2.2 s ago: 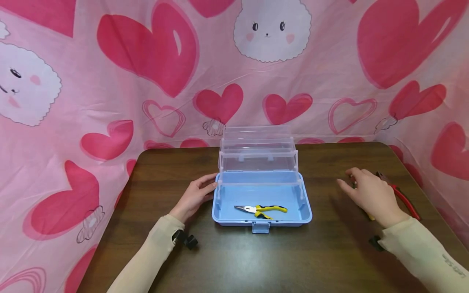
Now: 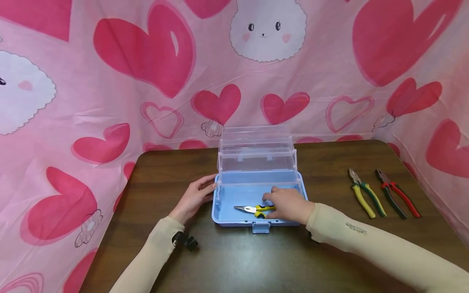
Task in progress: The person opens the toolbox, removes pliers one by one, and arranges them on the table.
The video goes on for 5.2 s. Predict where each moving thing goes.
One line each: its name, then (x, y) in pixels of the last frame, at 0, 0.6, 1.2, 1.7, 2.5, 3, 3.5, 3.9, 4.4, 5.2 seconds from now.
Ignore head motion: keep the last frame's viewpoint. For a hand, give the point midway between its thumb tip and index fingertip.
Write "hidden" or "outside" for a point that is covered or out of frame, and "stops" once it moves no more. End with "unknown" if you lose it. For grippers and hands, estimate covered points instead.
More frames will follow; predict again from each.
yellow and black needle-nose pliers: (259, 210) (260, 211) (262, 210) (263, 208) (275, 200) (303, 192) (328, 192) (337, 193) stops
right hand: (266, 213) (267, 215) (267, 215) (267, 214) (282, 208) (308, 201) (333, 199) (342, 199) stops

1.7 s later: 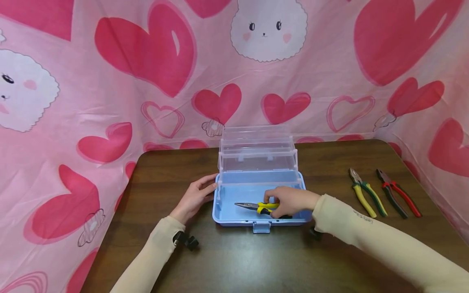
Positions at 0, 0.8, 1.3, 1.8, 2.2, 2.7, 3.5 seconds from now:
yellow and black needle-nose pliers: (264, 208) (276, 200) (304, 192) (329, 192) (338, 192) stops
right hand: (268, 214) (282, 208) (309, 201) (334, 199) (342, 199) stops

